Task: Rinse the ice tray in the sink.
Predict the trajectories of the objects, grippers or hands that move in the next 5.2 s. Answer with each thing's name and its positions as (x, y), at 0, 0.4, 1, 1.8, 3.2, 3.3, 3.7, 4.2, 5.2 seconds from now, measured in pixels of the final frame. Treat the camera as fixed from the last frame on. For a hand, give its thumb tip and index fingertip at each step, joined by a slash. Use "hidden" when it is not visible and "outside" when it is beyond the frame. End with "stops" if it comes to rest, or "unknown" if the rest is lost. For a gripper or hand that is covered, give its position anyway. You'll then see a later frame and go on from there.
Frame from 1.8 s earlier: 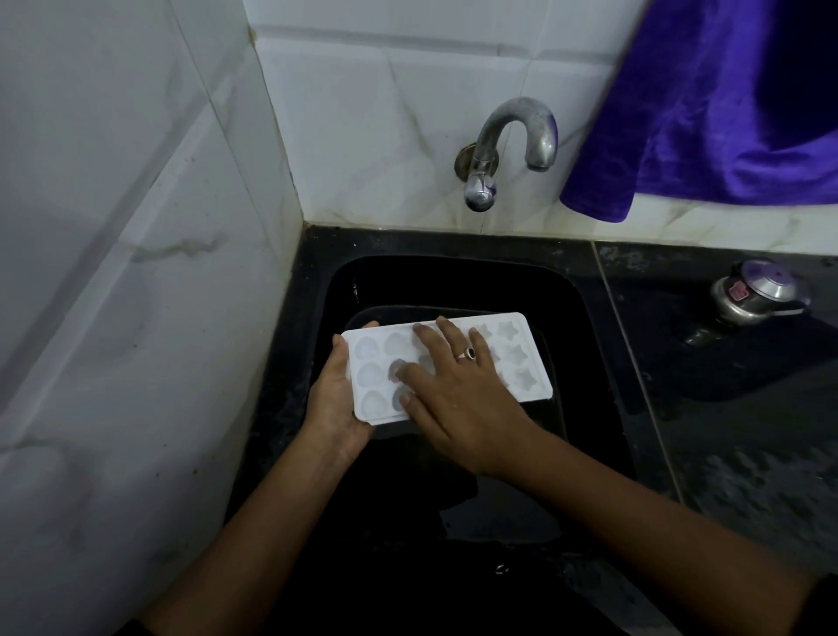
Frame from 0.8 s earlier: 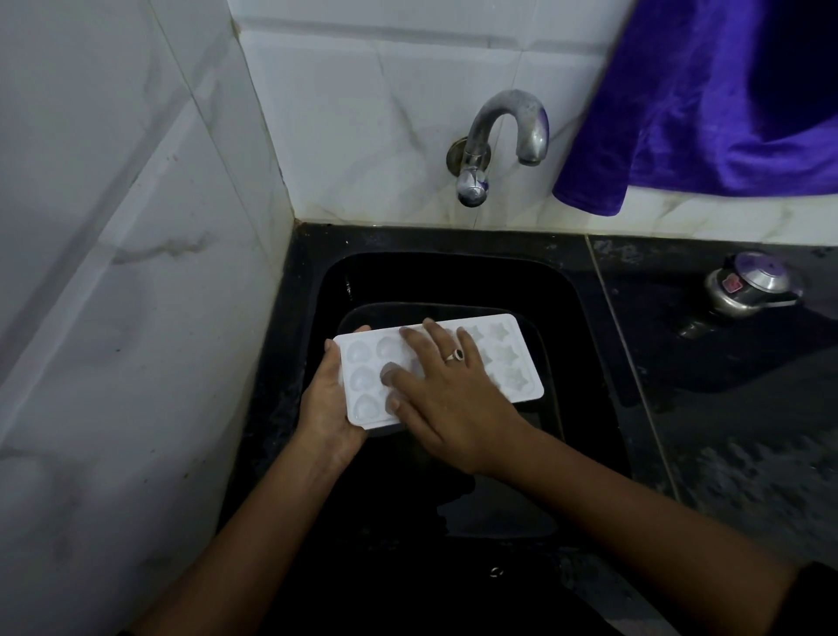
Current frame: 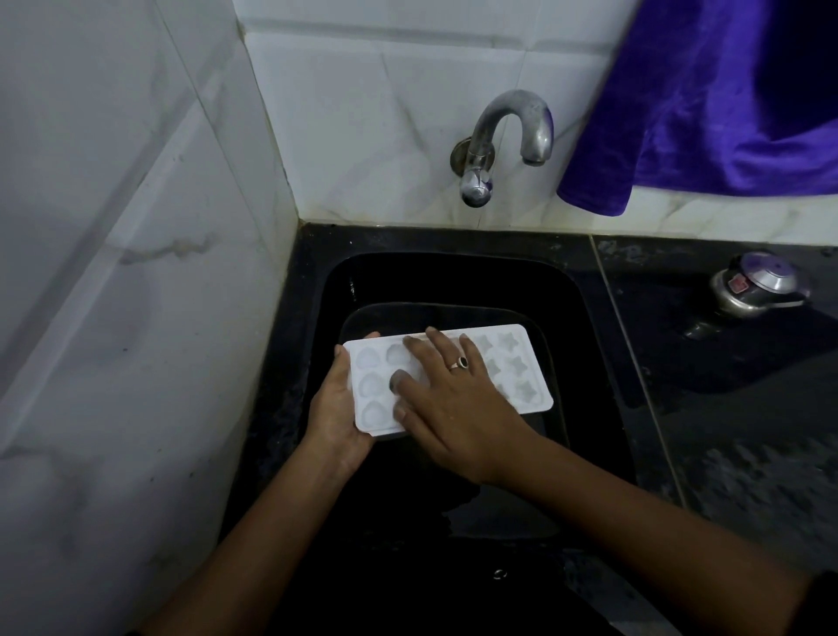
white plastic ice tray: (446, 378) (450, 381) (431, 364) (429, 365) (453, 375) (452, 374) (472, 384) (489, 368) (491, 369)
left hand: (340, 346)/(381, 340) (344, 347)/(385, 341) (329, 340)/(369, 332) (330, 336)/(368, 330) (345, 353)/(380, 344) (348, 354)/(383, 343) (372, 361)/(405, 350) (391, 353)/(421, 342) (398, 346)/(430, 337)
right hand: (404, 400)/(404, 385) (408, 390)/(409, 385) (430, 385)/(426, 368) (424, 391)/(417, 367) (448, 400)/(440, 380) (450, 412)/(441, 384) (478, 408)/(461, 385) (489, 392)/(482, 375) (503, 390)/(488, 372)

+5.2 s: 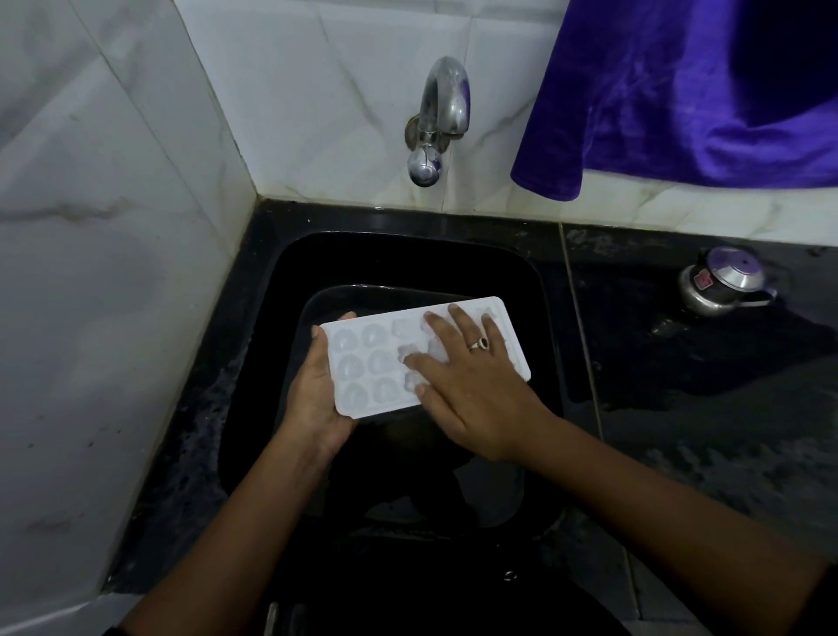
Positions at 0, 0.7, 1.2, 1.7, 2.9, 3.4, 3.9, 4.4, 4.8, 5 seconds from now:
right hand: (423, 377)/(417, 358) (440, 372)/(433, 346) (433, 369)/(435, 351) (443, 359)/(437, 347) (442, 369)/(435, 347) (434, 374)/(437, 353) (442, 361)/(442, 350) (439, 377)/(436, 353) (455, 380)/(444, 342) (454, 366)/(454, 343)

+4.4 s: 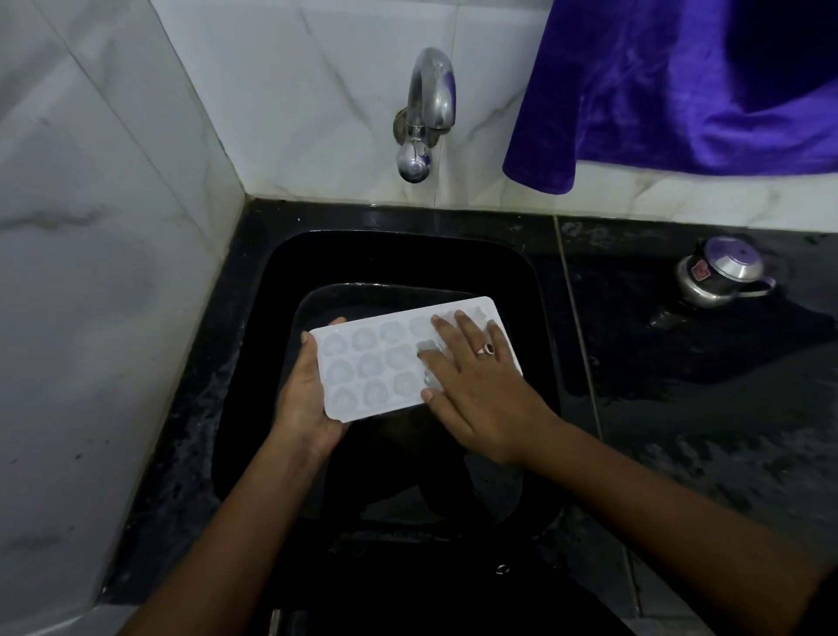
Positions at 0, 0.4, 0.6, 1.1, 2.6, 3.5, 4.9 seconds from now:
white plastic ice tray: (415, 358) (402, 356) (409, 359) (400, 353) (366, 375) (314, 369) (322, 348)
left hand: (316, 328)/(358, 322) (298, 330)/(340, 323) (307, 329)/(355, 323) (300, 326)/(347, 315) (257, 343)/(305, 334) (203, 335)/(249, 329) (217, 320)/(263, 308)
right hand: (433, 378)/(429, 353) (448, 381)/(437, 342) (447, 367)/(448, 342) (450, 356)/(446, 338) (412, 382)/(419, 362) (369, 402)/(373, 352) (392, 344)/(404, 332)

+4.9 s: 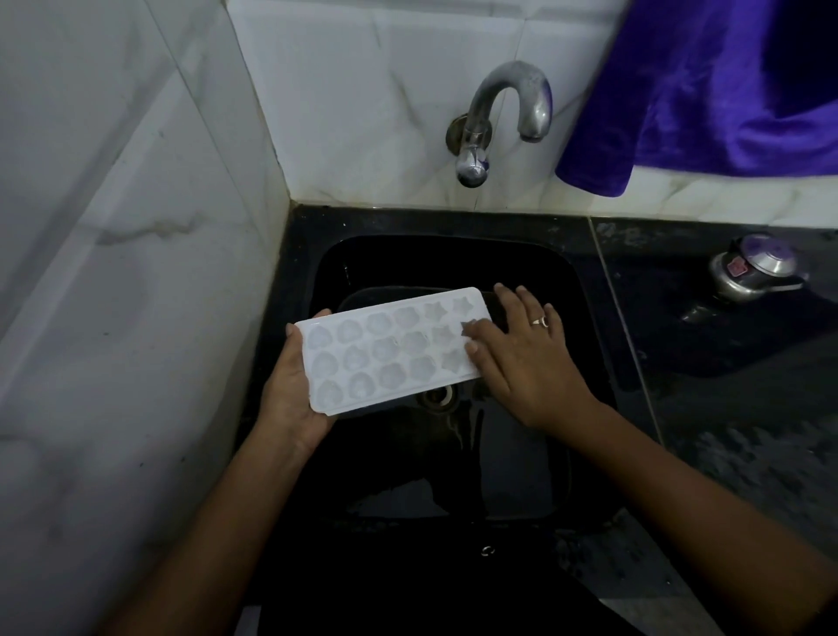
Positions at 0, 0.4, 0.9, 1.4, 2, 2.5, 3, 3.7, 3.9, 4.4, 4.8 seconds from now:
left hand: (298, 324)/(342, 311) (303, 323)/(347, 313) (291, 328)/(329, 322) (307, 320)/(337, 321) (303, 317)/(341, 312) (307, 323)/(343, 317) (305, 320)/(346, 315) (307, 317)/(347, 313) (307, 316)/(346, 309) (305, 313)/(345, 306) (309, 320)/(348, 312)
right hand: (473, 342)/(474, 332) (464, 347)/(477, 335) (472, 370)/(469, 343) (469, 373)/(473, 352) (471, 372)/(473, 348) (473, 363)/(481, 355) (457, 368)/(456, 352) (452, 374)/(459, 356) (459, 364)/(462, 352) (458, 377)/(457, 354) (460, 364)/(464, 355)

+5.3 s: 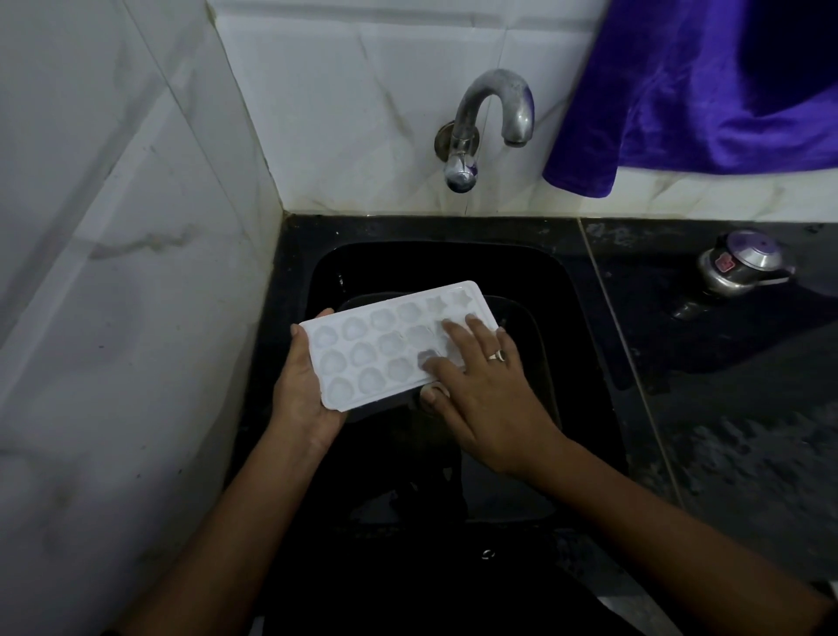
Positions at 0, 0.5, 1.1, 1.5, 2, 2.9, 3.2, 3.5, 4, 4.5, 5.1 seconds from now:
white plastic ice tray: (402, 345) (412, 351) (420, 353) (408, 351) (423, 350) (426, 350) (426, 349) (437, 345) (472, 352) (480, 352) (484, 348)
left hand: (306, 325)/(351, 317) (313, 326)/(354, 317) (318, 327)/(357, 320) (312, 325)/(361, 316) (320, 325)/(367, 316) (322, 327)/(362, 316) (326, 326)/(367, 315) (338, 327)/(372, 316) (373, 340)/(403, 328) (383, 338)/(415, 327) (390, 333)/(424, 322)
right hand: (433, 380)/(434, 362) (424, 391)/(434, 371) (425, 390)/(438, 374) (432, 399)/(436, 371) (431, 385)/(442, 373) (440, 388)/(458, 373) (469, 399)/(454, 371) (473, 403)/(467, 365) (483, 422)/(473, 378) (488, 380)/(484, 391) (495, 399)/(485, 376)

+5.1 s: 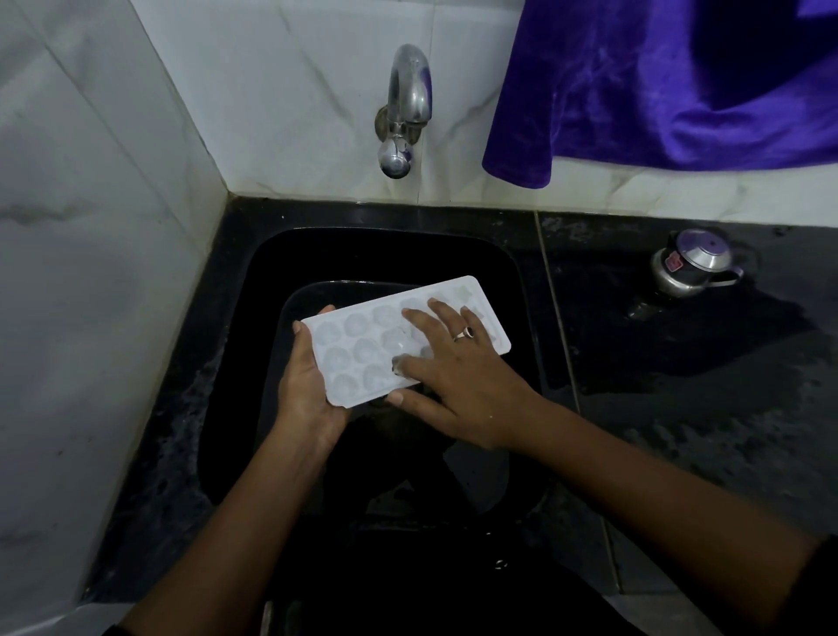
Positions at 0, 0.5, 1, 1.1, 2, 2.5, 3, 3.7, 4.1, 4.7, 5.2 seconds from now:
white plastic ice tray: (403, 340) (412, 345) (408, 343) (412, 344) (417, 335) (423, 339) (416, 338) (430, 344) (435, 345) stops
left hand: (301, 320)/(343, 311) (307, 322)/(345, 313) (304, 324)/(342, 316) (305, 325)/(343, 316) (317, 314)/(358, 314) (317, 318)/(355, 311) (313, 318)/(352, 311) (328, 319)/(370, 316) stops
right hand: (396, 392)/(399, 369) (385, 377)/(407, 385) (395, 389)/(404, 371) (393, 393)/(404, 373) (374, 411)/(386, 380) (374, 409)/(390, 382) (379, 402)/(387, 377) (362, 408)/(364, 392) (365, 412)/(368, 388) (373, 414)/(369, 389) (376, 409)/(373, 390)

